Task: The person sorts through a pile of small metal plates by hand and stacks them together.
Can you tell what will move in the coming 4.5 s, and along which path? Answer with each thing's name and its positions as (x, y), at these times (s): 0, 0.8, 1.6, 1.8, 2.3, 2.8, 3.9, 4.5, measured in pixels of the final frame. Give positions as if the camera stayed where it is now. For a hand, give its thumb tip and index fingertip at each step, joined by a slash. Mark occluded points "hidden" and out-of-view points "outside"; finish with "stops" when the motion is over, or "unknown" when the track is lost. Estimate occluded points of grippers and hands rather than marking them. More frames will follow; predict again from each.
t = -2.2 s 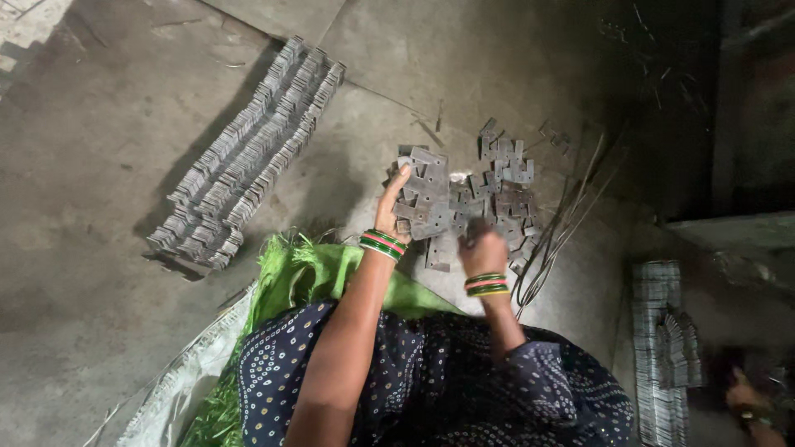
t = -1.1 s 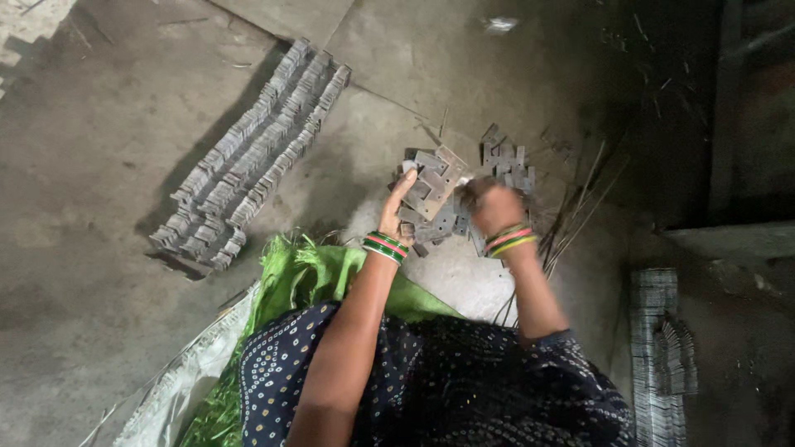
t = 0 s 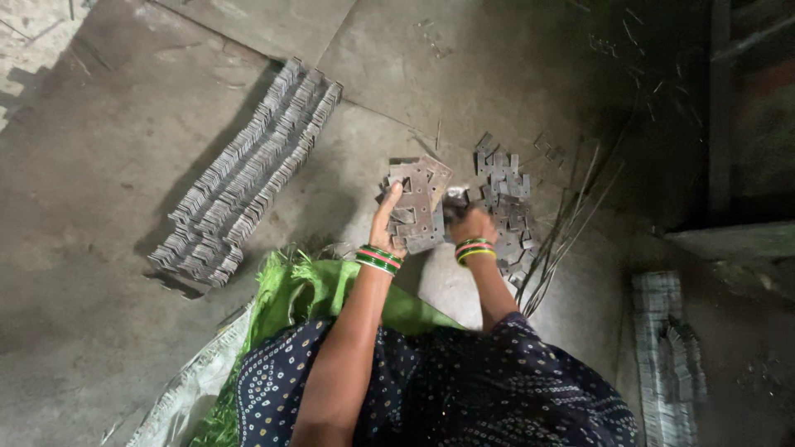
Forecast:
thick stack of notched metal plates: (417, 205) (419, 209) (462, 269) (466, 271) (447, 232) (452, 229) (449, 242) (436, 223)
left hand: (396, 186)/(412, 181) (404, 192)/(419, 189) (440, 291)/(444, 249) (439, 299)/(445, 252) (417, 189)/(413, 197) (408, 185)/(423, 184) (452, 207)/(427, 185) (208, 228)/(187, 215)
right hand: (451, 218)/(467, 214) (452, 225)/(440, 207) (444, 290)/(476, 239) (441, 286)/(465, 240) (430, 257)/(464, 218) (434, 257)/(473, 213) (429, 256)/(447, 217) (434, 244)/(453, 213)

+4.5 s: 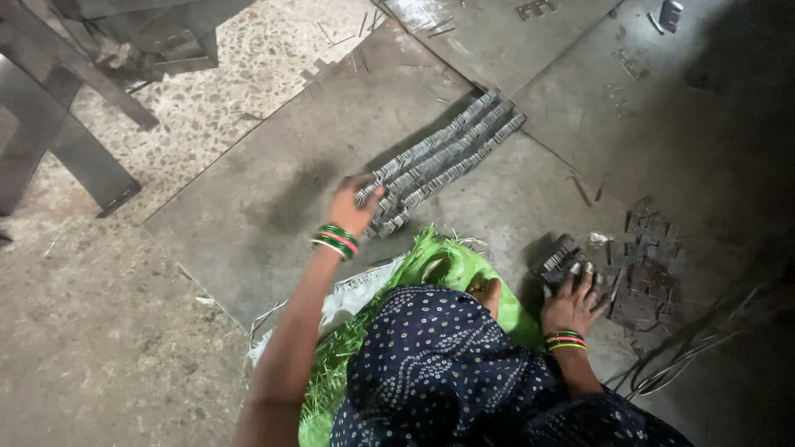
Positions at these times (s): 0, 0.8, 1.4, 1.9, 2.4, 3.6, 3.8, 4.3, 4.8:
small bunch of notched metal plates: hidden (459, 212) (382, 203) (410, 175) (377, 189) (374, 179) (374, 184) (375, 196) (392, 195)
left hand: (385, 189)/(375, 176) (331, 188)/(346, 181) (344, 193)/(350, 186) (366, 190)/(352, 188) (275, 222)/(306, 206) (270, 225)/(302, 206) (285, 218)/(312, 202) (333, 198)/(337, 187) (356, 197)/(350, 195)
right hand: (545, 288)/(577, 266) (451, 219)/(451, 206) (370, 218)/(385, 195) (415, 188)/(411, 175) (394, 208)/(384, 190) (392, 201)/(380, 184) (379, 204)/(365, 181) (398, 206)/(386, 188) (389, 208)/(392, 192)

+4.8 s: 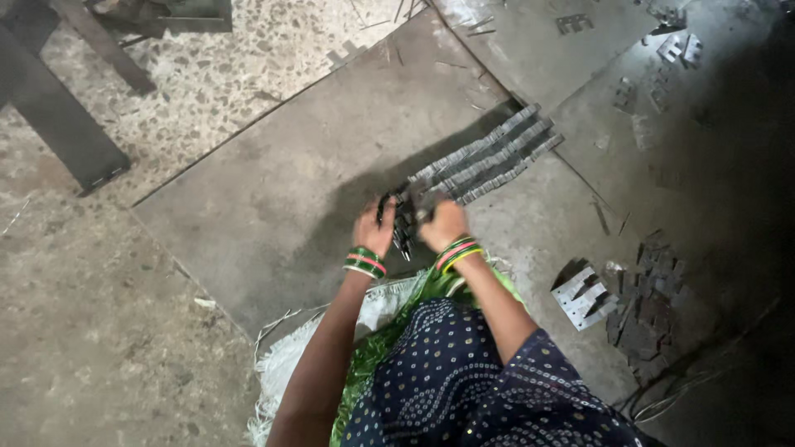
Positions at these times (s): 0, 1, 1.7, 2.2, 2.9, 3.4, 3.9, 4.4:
small bunch of notched metal plates: (429, 202) (491, 233) (446, 249) (462, 244) (471, 241) (459, 220) (401, 204) (390, 177)
E-shaped metal plate: hidden hidden hidden hidden (403, 224) (328, 185) (306, 247) (312, 255)
left hand: (391, 199)/(380, 194) (392, 170)/(382, 184) (427, 161)/(423, 169) (396, 170)/(402, 165) (398, 208)/(390, 193) (346, 182)/(335, 165) (279, 226)/(271, 217) (292, 238)/(286, 228)
right hand: (424, 217)/(429, 200) (494, 231)/(490, 226) (458, 249)/(461, 238) (465, 251)/(465, 239) (471, 248)/(476, 240) (459, 232)/(462, 214) (422, 225)/(407, 206) (420, 202)/(407, 184)

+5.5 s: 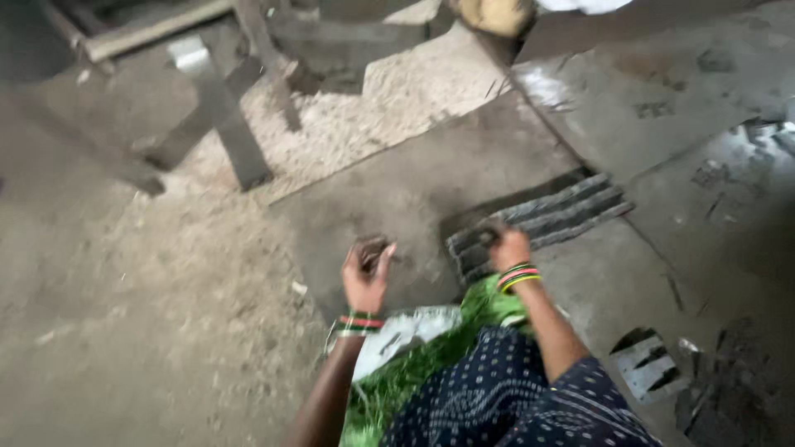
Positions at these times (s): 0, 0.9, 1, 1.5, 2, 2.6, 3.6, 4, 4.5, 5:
thick stack of notched metal plates: (646, 365) (646, 365) (646, 365) (646, 365) (635, 369) (626, 372) (602, 262) (592, 215) (583, 212) (583, 212)
small bunch of notched metal plates: (487, 235) outside outside (726, 385) hidden hidden hidden hidden hidden hidden
E-shaped metal plate: (379, 255) (642, 349) (639, 371) (631, 386) (618, 396) hidden hidden hidden hidden hidden
left hand: (389, 250)/(381, 244) (638, 369)/(653, 349) (646, 385)/(658, 368) (650, 378)/(645, 384) (605, 386)/(623, 392) (628, 382)/(658, 349) (732, 360)/(715, 332) (760, 297)/(748, 274) (723, 293)/(707, 274) (703, 343)/(692, 340)
right hand: (493, 242)/(486, 228) outside outside (715, 407)/(723, 384) (644, 394)/(676, 369) (626, 399)/(658, 383) (634, 365)/(664, 348) (581, 243)/(617, 218) (611, 279)/(650, 265) outside/(764, 440)

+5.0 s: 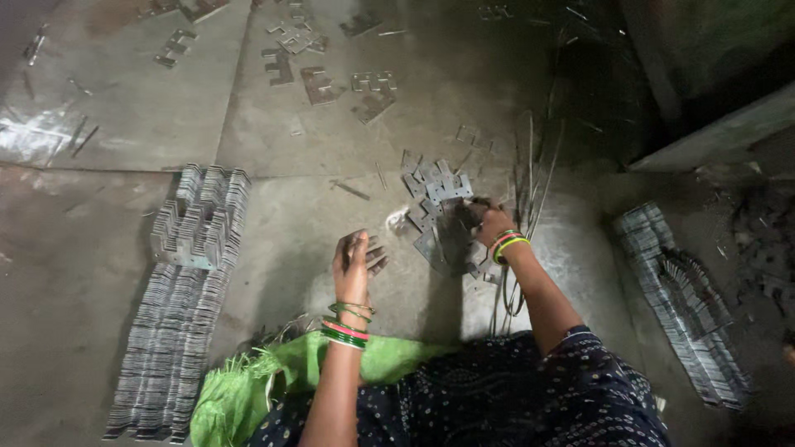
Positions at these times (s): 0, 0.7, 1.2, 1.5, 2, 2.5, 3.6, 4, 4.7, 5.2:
handful of notched metal plates: hidden hidden (386, 255) (383, 260) (383, 271) (380, 268) (383, 258) (374, 259) stops
left hand: (359, 236)/(360, 233) (369, 237)/(389, 244) (384, 254)/(387, 236) (369, 242)/(378, 233) (370, 243)/(376, 246) (386, 262)/(382, 249) (355, 238)/(364, 230) (348, 241)/(377, 236) (352, 238)/(362, 237) (367, 247)/(360, 228)
right hand: (475, 229)/(470, 203) (450, 250)/(438, 237) (447, 238)/(428, 231) (448, 236)/(434, 233) (447, 232)/(436, 224) (457, 246)/(465, 232) (409, 239)/(416, 223) (427, 235)/(427, 229) (409, 287)/(416, 265) (436, 256)/(432, 249)

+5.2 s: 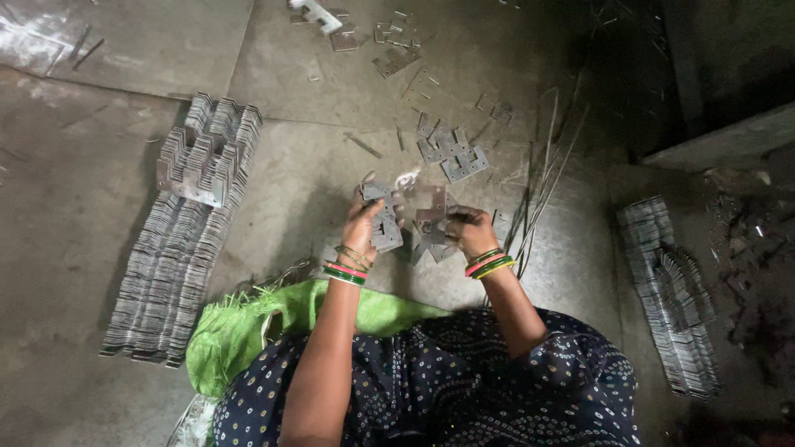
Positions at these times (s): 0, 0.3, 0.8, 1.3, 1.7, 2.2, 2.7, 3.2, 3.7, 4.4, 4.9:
handful of notched metal plates: (381, 217) (392, 224) (387, 219) (369, 212) (372, 215) (396, 232) (384, 221) (385, 219) (389, 226) (384, 216) (372, 201)
E-shaped metal plate: (451, 216) (451, 216) (451, 216) (451, 216) (452, 216) (453, 216) (455, 217) (450, 209) (399, 223) hidden hidden
E-shaped metal plate: (500, 232) (500, 232) (500, 232) (500, 232) (500, 232) (500, 232) (500, 232) hidden hidden (439, 210) hidden
left hand: (379, 202)/(374, 182) (366, 185)/(394, 198) (362, 182)/(392, 175) (332, 183)/(362, 180) (339, 187)/(363, 185) (377, 191)/(404, 198) (377, 205)/(390, 202) (363, 191)/(384, 188) (362, 190)/(388, 197) (350, 185)/(387, 182) (329, 175)/(374, 180)
right hand: (446, 223)/(444, 215) (430, 213)/(425, 191) (415, 250)/(412, 226) (407, 250)/(414, 222) (432, 214)/(430, 206) (411, 204)/(406, 183) (434, 250)/(439, 240) (453, 215)/(458, 201) (452, 227)/(456, 212) (456, 217)/(451, 204) (429, 148)/(428, 138)

